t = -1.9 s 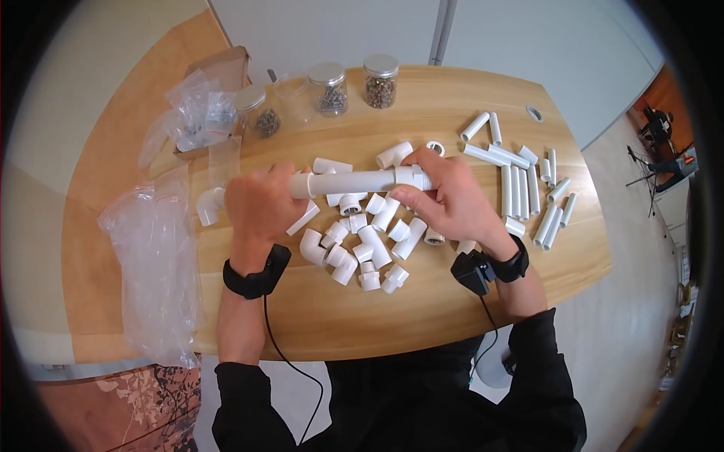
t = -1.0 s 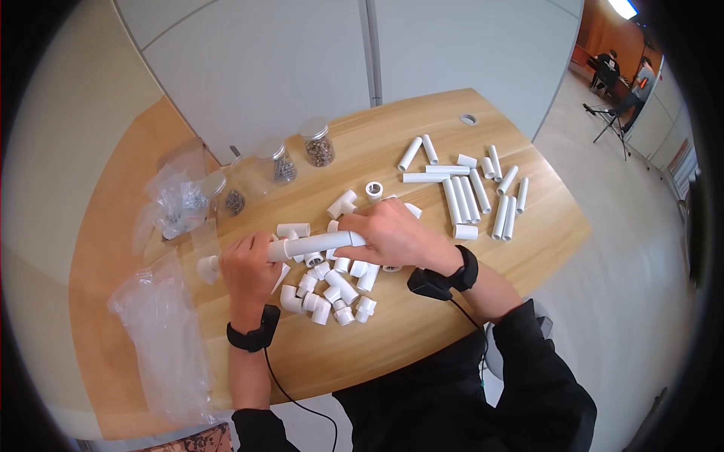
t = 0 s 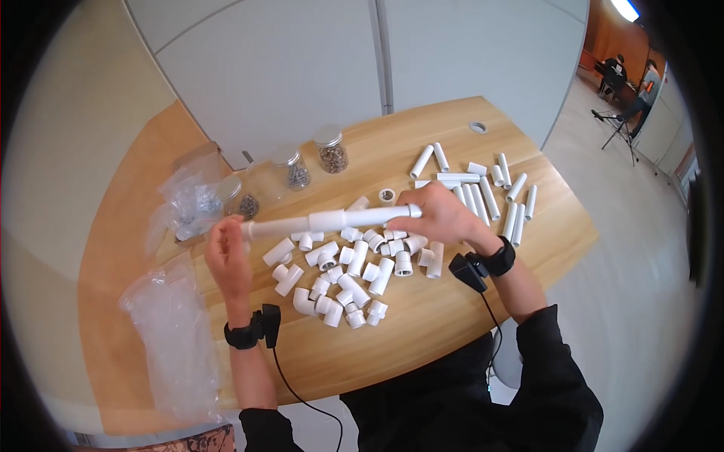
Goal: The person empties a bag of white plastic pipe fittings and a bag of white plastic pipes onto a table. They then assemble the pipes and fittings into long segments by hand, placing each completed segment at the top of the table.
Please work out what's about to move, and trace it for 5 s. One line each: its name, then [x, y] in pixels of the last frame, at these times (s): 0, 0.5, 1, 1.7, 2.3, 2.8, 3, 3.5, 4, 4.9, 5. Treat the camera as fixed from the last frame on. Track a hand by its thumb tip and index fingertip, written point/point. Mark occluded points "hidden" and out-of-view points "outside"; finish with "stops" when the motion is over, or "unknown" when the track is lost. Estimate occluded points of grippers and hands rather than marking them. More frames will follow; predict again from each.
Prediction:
assembled white pipe segment with end fittings: [328, 221] [480, 125] [526, 140] [520, 143] stops
white tee fitting: [278, 252] [278, 252] [278, 252] [278, 252] [278, 252] [278, 252] [278, 252] [278, 252] [276, 248] [278, 235] [279, 236]
left hand: [233, 222]/[239, 224] [251, 228]/[249, 226] [269, 234]/[260, 230] [270, 235]/[261, 230] [269, 242]/[260, 233] [269, 248]/[256, 240] [276, 252]/[264, 241] [289, 258]/[280, 249] [283, 255]/[276, 248] [285, 239]/[286, 233] [286, 238]/[287, 232]
right hand: [390, 228]/[400, 218] [511, 145]/[514, 158] [542, 163]/[547, 170] [536, 170]/[542, 175] [550, 148]/[556, 151] [421, 188]/[414, 177] [363, 229]/[364, 214] [366, 220]/[367, 206] [380, 207]/[379, 194] [412, 187]/[410, 175] [427, 176]/[426, 165]

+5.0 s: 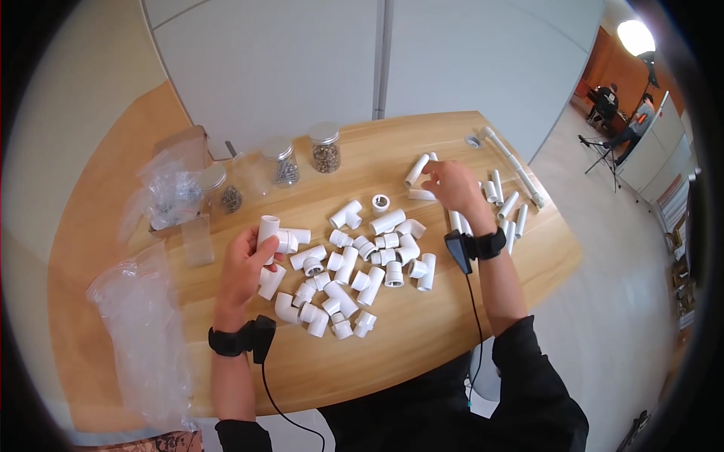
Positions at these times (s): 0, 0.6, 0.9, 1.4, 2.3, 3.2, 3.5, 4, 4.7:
white tee fitting: [268, 236] [276, 239] [284, 244] [292, 257] [284, 260] [248, 255] [251, 256] [262, 260] [268, 265]
long white pipe: [423, 194] [415, 194] [413, 181] [338, 220] [323, 239] [285, 235] [288, 237] [298, 237] [305, 242]
white male threaded adapter: [340, 238] [340, 238] [340, 238] [340, 238] hidden [337, 238] [342, 227] [348, 214] [345, 216]
left hand: [275, 239]/[276, 232] [282, 246]/[280, 234] [294, 253]/[292, 242] [316, 263]/[311, 259] [310, 257]/[294, 259] [268, 258]/[250, 258] [274, 259]/[254, 261] [289, 265]/[275, 261] [295, 268]/[282, 261]
right hand: [426, 186]/[425, 174] [425, 194]/[418, 187] [423, 187]/[414, 178] [354, 217]/[355, 192] [324, 249]/[332, 229] [342, 243]/[349, 238] [346, 234]/[354, 225] [352, 228]/[353, 205] [352, 230]/[343, 203]

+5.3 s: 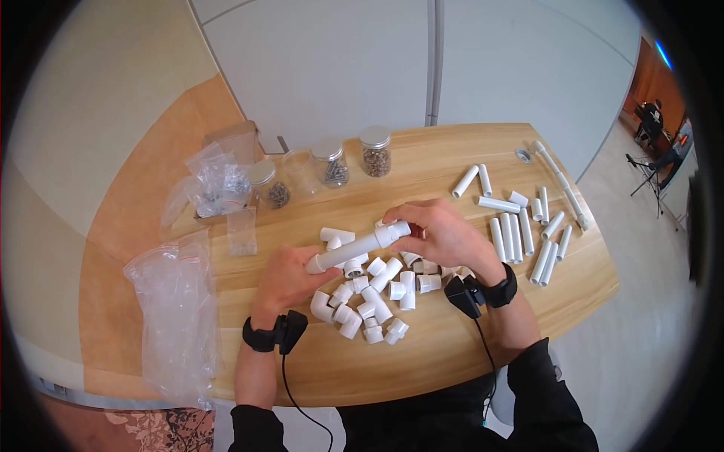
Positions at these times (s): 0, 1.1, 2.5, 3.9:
long white pipe: [351, 250] [355, 250] [338, 228] [338, 226]
white male threaded adapter: [391, 233] [396, 233] [370, 200] [371, 195]
white female threaded adapter: [429, 282] [429, 282] [429, 282] [412, 291]
left hand: [338, 272]/[327, 263] [337, 264]/[323, 265] [336, 255]/[321, 255] [335, 255]/[323, 255]
right hand: [397, 249]/[390, 223] [396, 247]/[390, 230] [424, 266]/[429, 260] [432, 293]/[427, 282]

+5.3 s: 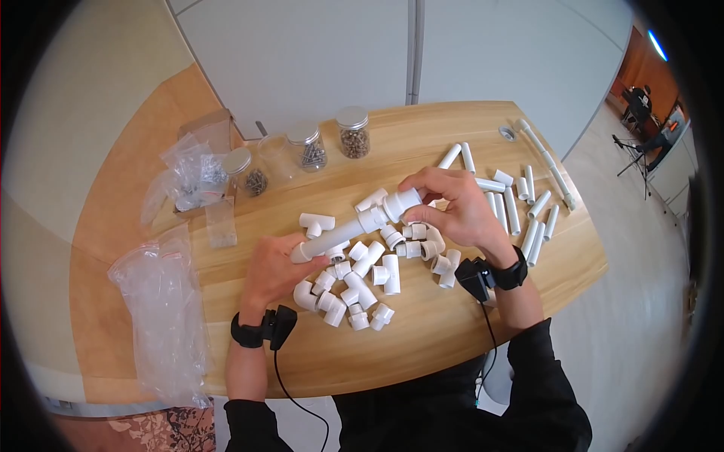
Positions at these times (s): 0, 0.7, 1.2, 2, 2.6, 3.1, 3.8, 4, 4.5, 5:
white tee fitting: [300, 254] [301, 255] [297, 250] [297, 250] [295, 250] [292, 249] [286, 245] [287, 244] [279, 241] [276, 239]
long white pipe: [335, 237] [338, 237] [333, 234] [330, 234] [328, 233] [325, 234] [319, 232] [321, 233] [316, 235] [306, 218]
white male threaded adapter: [372, 219] [379, 219] [372, 218] [367, 217] [366, 218] [363, 220] [360, 220] [362, 220] [359, 224] [336, 198]
white female threaded adapter: [400, 203] [405, 208] [399, 205] [396, 205] [402, 204] [400, 206] [392, 211] [397, 209] [397, 223] [359, 183]
left hand: [327, 261]/[317, 248] [329, 257]/[314, 254] [324, 251]/[302, 254] [324, 252]/[302, 253] [316, 250]/[304, 246] [321, 250]/[302, 252] [301, 243]/[290, 240] [305, 242]/[293, 241] [296, 240]/[288, 237] [299, 241]/[283, 244]
right hand: [407, 217]/[404, 192] [407, 191]/[414, 195] [407, 197]/[410, 191] [406, 195]/[409, 193] [416, 195]/[417, 204] [410, 206]/[405, 203] [390, 213]/[405, 214] [395, 216]/[408, 217] [388, 239]/[395, 212] [423, 158]/[426, 161]

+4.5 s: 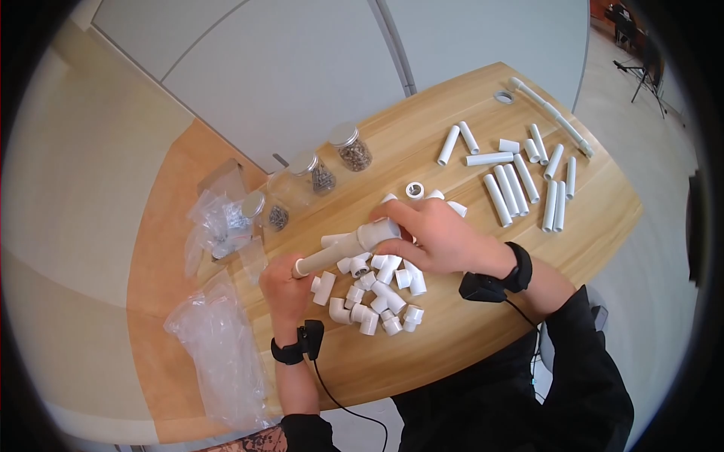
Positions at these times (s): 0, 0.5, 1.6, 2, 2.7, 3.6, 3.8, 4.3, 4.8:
white tee fitting: [297, 269] [297, 267] [306, 270] [309, 278] [322, 278] [318, 280] [312, 277] [284, 279] [292, 279]
long white pipe: [330, 255] [319, 242] [325, 239] [335, 250] [348, 250] [343, 254] [336, 250] [309, 254] [318, 258]
white male threaded adapter: [368, 236] [341, 217] [345, 203] [362, 220] [374, 218] [369, 224] [360, 219] [335, 228] [346, 233]
white female threaded adapter: [386, 232] [358, 197] [358, 180] [379, 200] [392, 196] [386, 203] [377, 197] [352, 211] [364, 219]
medium white pipe: [448, 146] [448, 146] [385, 132] [404, 155] [421, 156] [407, 177] [396, 172] [383, 186] [398, 193]
short white pipe: [468, 138] [468, 138] hidden hidden hidden hidden [436, 169] [437, 156] [433, 152]
left hand: [313, 265]/[305, 264] [317, 264]/[304, 270] [329, 271]/[326, 270] [334, 281]/[329, 275] [347, 286]/[346, 276] [342, 284]/[341, 284] [336, 282]/[334, 281] [304, 285]/[298, 281] [313, 286]/[305, 282]
right hand: [379, 249]/[382, 221] [408, 156]/[415, 157] [395, 121]/[397, 91] [404, 136]/[413, 128] [421, 114]/[426, 118] [394, 125]/[420, 151] [384, 121]/[409, 147] [471, 220]/[470, 202] [520, 284]/[515, 264]

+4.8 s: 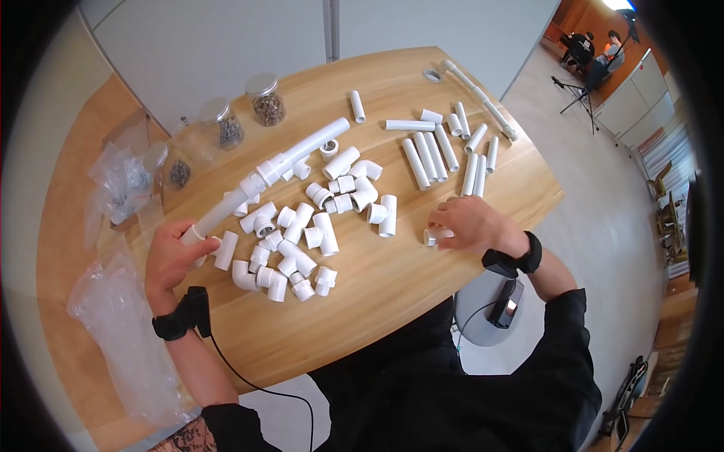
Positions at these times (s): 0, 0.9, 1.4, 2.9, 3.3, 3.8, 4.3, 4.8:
white tee fitting: [192, 237] [184, 235] [185, 237] [200, 240] [203, 246] [197, 249] [209, 240] [421, 45]
long white pipe: [222, 211] [210, 206] [212, 208] [227, 213] [233, 222] [226, 226] [245, 224] [445, 61]
white male threaded adapter: [253, 184] [241, 174] [242, 178] [257, 184] [267, 194] [260, 199] [288, 203] [466, 77]
white female threaded adapter: [275, 168] [261, 155] [262, 160] [278, 166] [290, 176] [284, 182] [316, 190] [480, 89]
medium white pipe: [317, 139] [304, 121] [305, 128] [319, 134] [337, 147] [330, 153] [367, 172] [500, 108]
white elbow fitting: [368, 169] [368, 169] [365, 169] [363, 111] [379, 121] [369, 126] [408, 157] hidden
short white straight coupling: [437, 236] [412, 182] hidden hidden hidden [412, 184] stops
short white pipe: [358, 106] [333, 110] [316, 105] [292, 113] stops
left hand: [216, 245]/[207, 241] [207, 238]/[200, 237] [206, 240]/[200, 239] [222, 247]/[220, 245] [226, 254]/[225, 246] [221, 257]/[220, 250] [236, 254]/[227, 237] [210, 220]/[198, 199]
right hand: [442, 246]/[435, 226] [418, 194]/[422, 179] [375, 172]/[376, 160] [359, 125]/[347, 109] [360, 108]/[361, 132] [349, 122]/[368, 142] [393, 189]/[389, 168] [501, 120]/[506, 124]

